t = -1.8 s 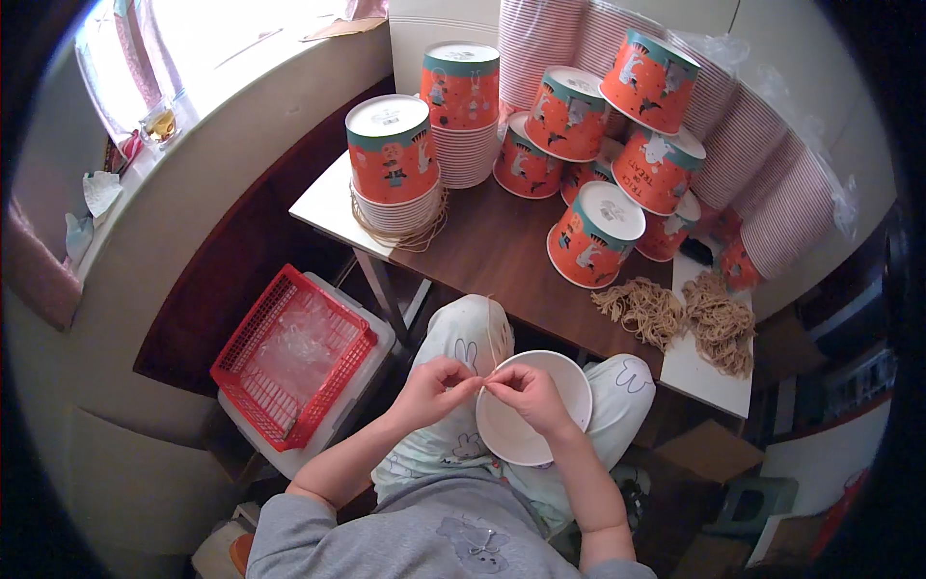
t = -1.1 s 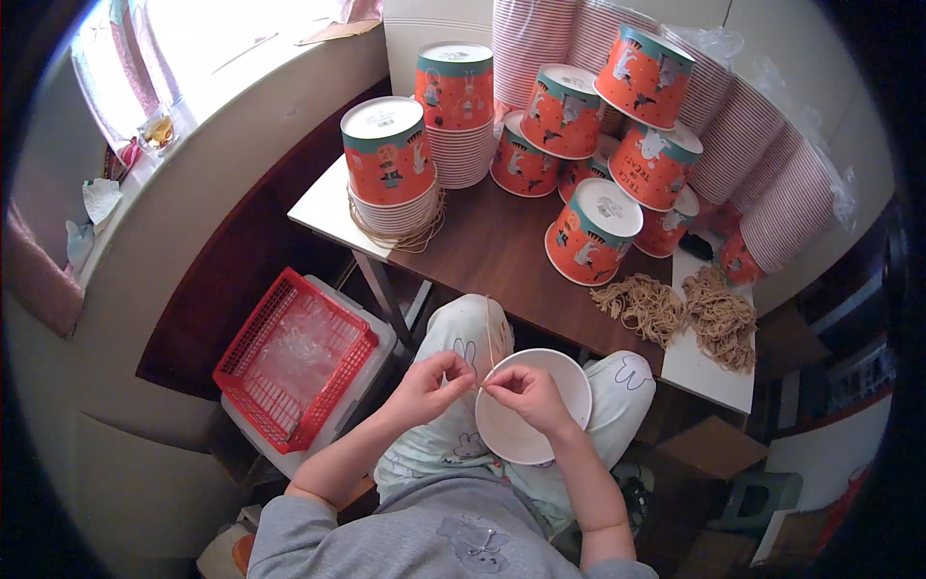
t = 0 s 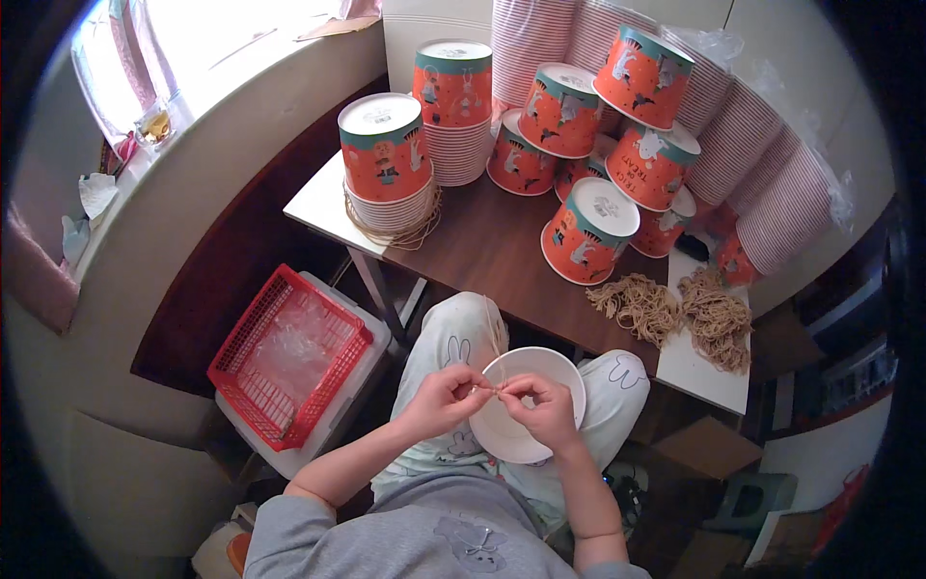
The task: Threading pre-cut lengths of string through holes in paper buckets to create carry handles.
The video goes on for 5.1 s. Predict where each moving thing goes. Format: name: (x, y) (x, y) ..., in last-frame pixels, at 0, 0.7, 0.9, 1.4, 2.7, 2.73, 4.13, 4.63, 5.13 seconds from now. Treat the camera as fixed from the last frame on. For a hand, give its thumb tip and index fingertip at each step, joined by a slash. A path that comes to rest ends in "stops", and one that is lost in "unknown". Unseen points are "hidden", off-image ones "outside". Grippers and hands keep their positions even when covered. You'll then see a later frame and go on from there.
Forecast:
orange paper bucket: (527, 405) (527, 405) (527, 405) (527, 405) (517, 420) (517, 420) (516, 419) (510, 428) (514, 427)
length of tan string: (499, 381) (499, 393) (500, 396) (495, 424) (450, 430) (450, 429) (561, 434) (484, 407) (468, 403)
left hand: (487, 393)/(485, 389) (487, 395)/(485, 391) (486, 395)/(484, 392) (480, 415)/(476, 410) (460, 416)/(454, 424) (459, 416)/(454, 425) (467, 418)/(471, 386) (456, 435)/(457, 402) (456, 399)/(464, 390)
right hand: (503, 398)/(504, 395) (510, 400)/(510, 394) (508, 401)/(513, 394) (507, 436)/(507, 431) (343, 538)/(343, 535) (342, 538)/(341, 535) (583, 418)/(574, 412) (484, 408)/(492, 396) (472, 402)/(491, 400)

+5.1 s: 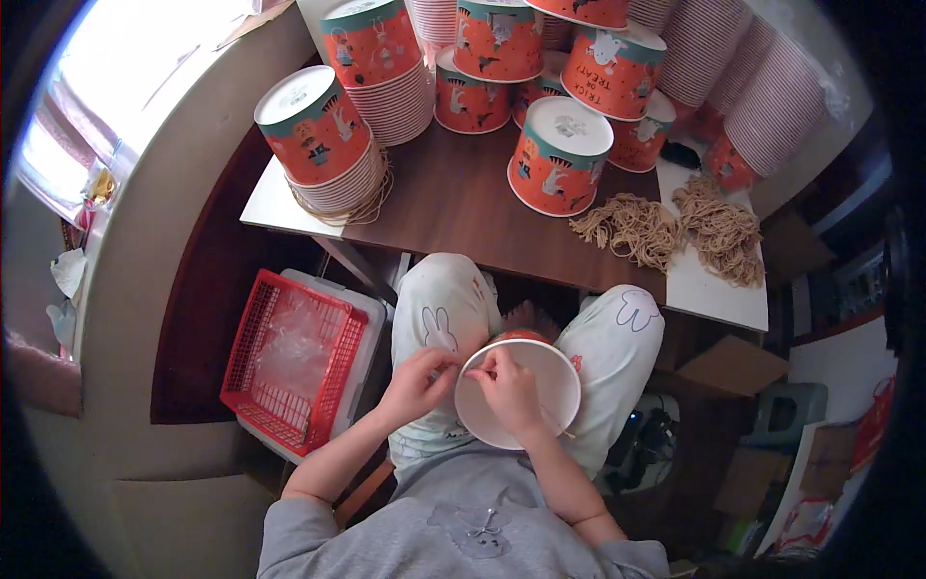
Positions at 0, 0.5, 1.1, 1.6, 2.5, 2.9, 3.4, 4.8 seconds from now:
length of tan string: (464, 373) (481, 382) (472, 384) (475, 369) (472, 362) (466, 364) (489, 354) (480, 364)
left hand: (450, 373)/(456, 361) (463, 390)/(475, 377) (459, 388)/(462, 384) (454, 372)/(452, 364) (457, 366)/(467, 354) (447, 352)/(449, 348) (474, 354)/(485, 346) (470, 365)/(460, 353)
right hand: (469, 371)/(488, 364) (475, 388)/(495, 381) (477, 392)/(482, 385) (483, 371)/(487, 368) (477, 367)/(481, 365) (476, 379)/(487, 362) (515, 379)/(501, 379) (470, 371)/(475, 355)

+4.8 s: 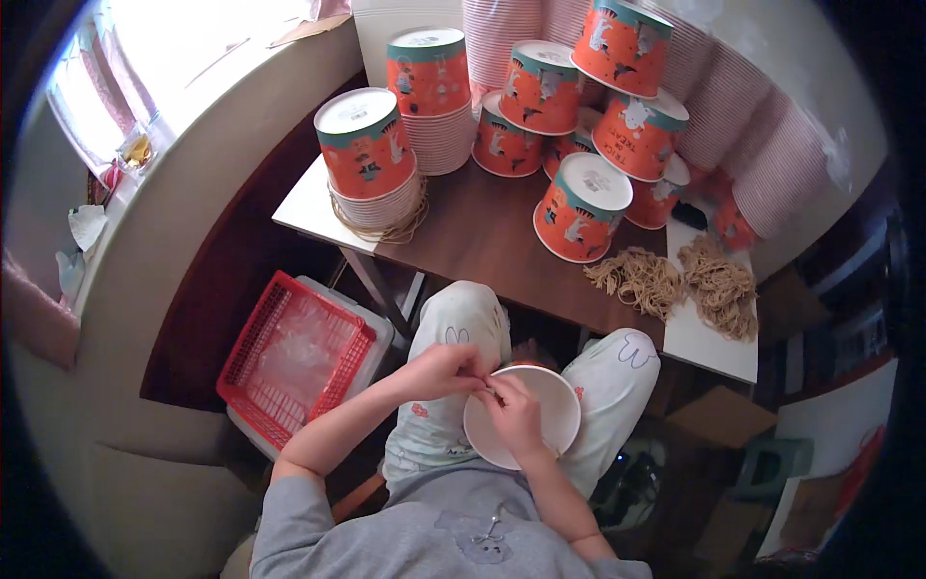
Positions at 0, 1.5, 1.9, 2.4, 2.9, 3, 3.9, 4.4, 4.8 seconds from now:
left hand: (482, 385)/(474, 373) (476, 391)/(477, 383) (475, 389)/(480, 379) (476, 388)/(476, 383) (481, 392)/(481, 394) (482, 391)/(482, 393) (470, 398)/(486, 390) (479, 403)/(479, 397) (475, 402)/(475, 397)
right hand: (480, 391)/(486, 377) (488, 392)/(491, 386) (489, 388)/(492, 384) (489, 390)/(492, 384) (496, 398)/(497, 377) (493, 402)/(495, 386) (498, 396)/(499, 395) stops

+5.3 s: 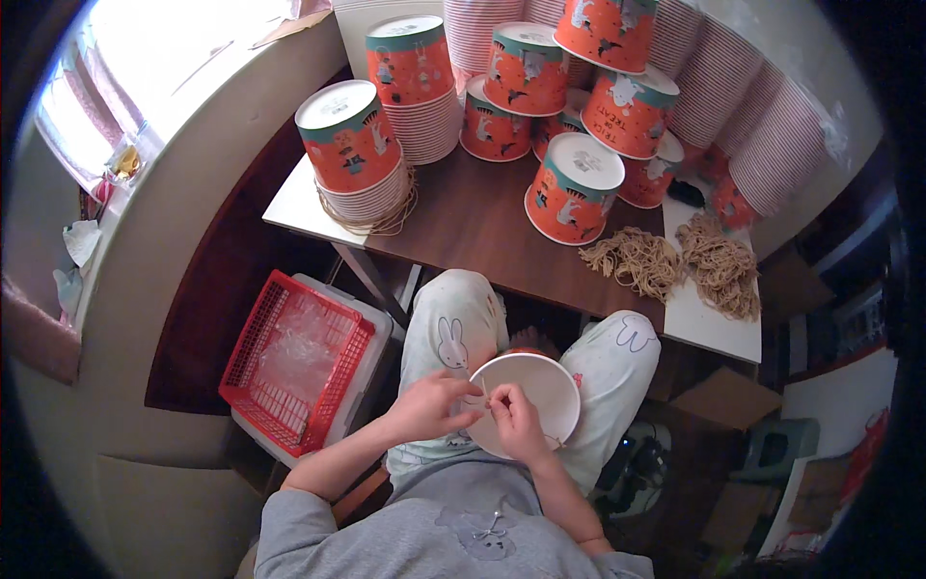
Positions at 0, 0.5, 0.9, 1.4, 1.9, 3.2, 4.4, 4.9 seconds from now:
orange paper bucket: (522, 404) (522, 404) (522, 404) (522, 404) (522, 404) (508, 410) (327, 61) (354, 108)
length of tan string: (485, 395) (484, 402) (487, 401) (486, 407) (468, 432) (451, 445) (325, 158) (358, 198)
left hand: (476, 414)/(475, 402) (471, 421)/(474, 414) (475, 421)/(480, 412) (468, 418)/(480, 412) (465, 451)/(473, 453) (457, 392)/(453, 401) (282, 108)/(280, 114) (306, 157)/(304, 161)
right hand: (492, 401)/(495, 398) (490, 414)/(493, 411) (491, 416)/(493, 411) (490, 426)/(492, 425) (470, 474)/(475, 472) (457, 524)/(450, 514) (384, 203)/(374, 193) (386, 207)/(378, 197)

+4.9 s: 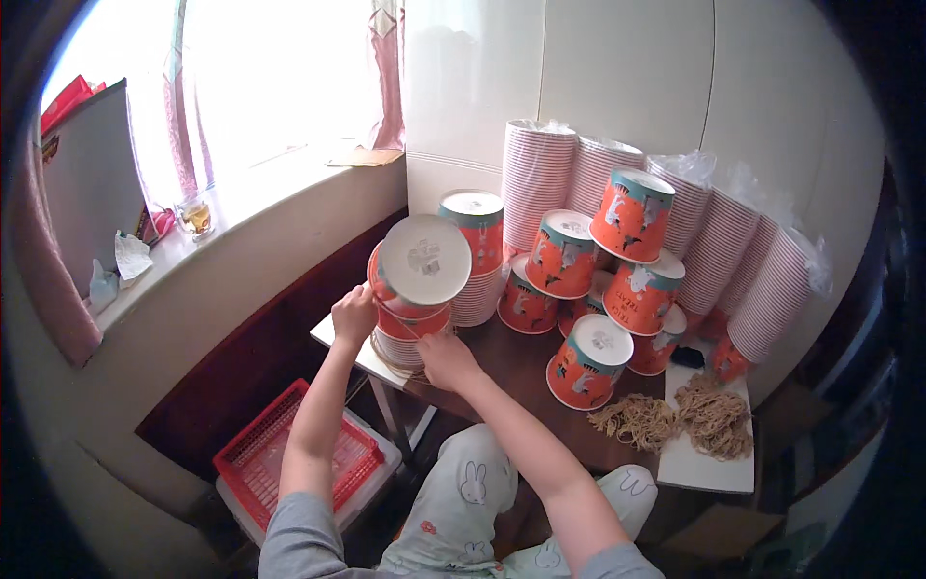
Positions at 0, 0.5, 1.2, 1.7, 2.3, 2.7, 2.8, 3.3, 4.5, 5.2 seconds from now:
orange paper bucket: (420, 266) (427, 266) (410, 283) stops
orange paper bucket: (589, 362) (589, 362) (589, 362) (589, 362) (581, 363) (581, 441) (587, 445) (563, 513) stops
length of tan string: (412, 347) (416, 346) (410, 371) stops
length of tan string: hidden hidden hidden hidden hidden hidden hidden (637, 440) (692, 437) (573, 530)
left hand: (369, 296)/(367, 299) (409, 296)/(419, 276) (403, 276)/(402, 270) (415, 307)/(422, 274) (520, 418)/(530, 388) (532, 427)/(537, 378) (533, 442)/(544, 405) (512, 488)/(523, 473) (556, 477)/(565, 456) (500, 530)/(507, 521)
right hand: (430, 359)/(424, 348) (433, 341)/(430, 329) (418, 385)/(413, 375) (506, 383)/(508, 366) (611, 370)/(618, 358) (641, 417)/(634, 422) (636, 421)/(623, 426) (643, 439)/(639, 437) (710, 352)/(701, 349) (634, 523)/(630, 526)

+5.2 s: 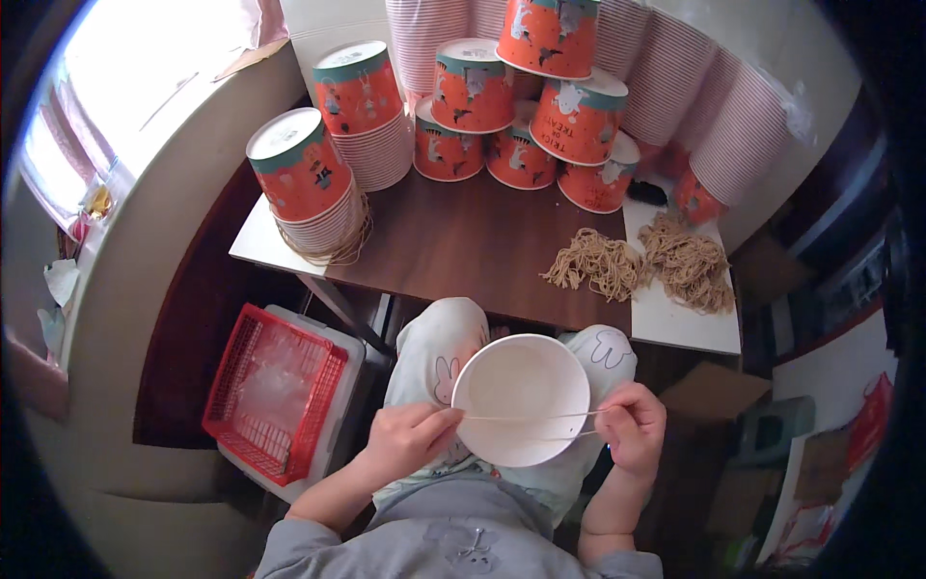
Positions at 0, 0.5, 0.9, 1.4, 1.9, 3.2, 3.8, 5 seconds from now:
length of tan string: (535, 418) (494, 411) (480, 409) (470, 406) (469, 406) (465, 388) (473, 375) (481, 369)
left hand: (454, 426)/(458, 415) (469, 431)/(481, 418) (466, 429)/(486, 416) (462, 420)/(478, 410) (442, 395)/(455, 402) (454, 402)/(460, 390) (452, 374)/(459, 361) (420, 324)/(418, 334)
right hand: (608, 406)/(604, 410) (518, 418)/(515, 407) (484, 408)/(480, 402) (476, 420)/(467, 411) (489, 414)/(484, 404) (473, 394)/(473, 391) (480, 379)/(481, 378) (509, 380)/(510, 366)

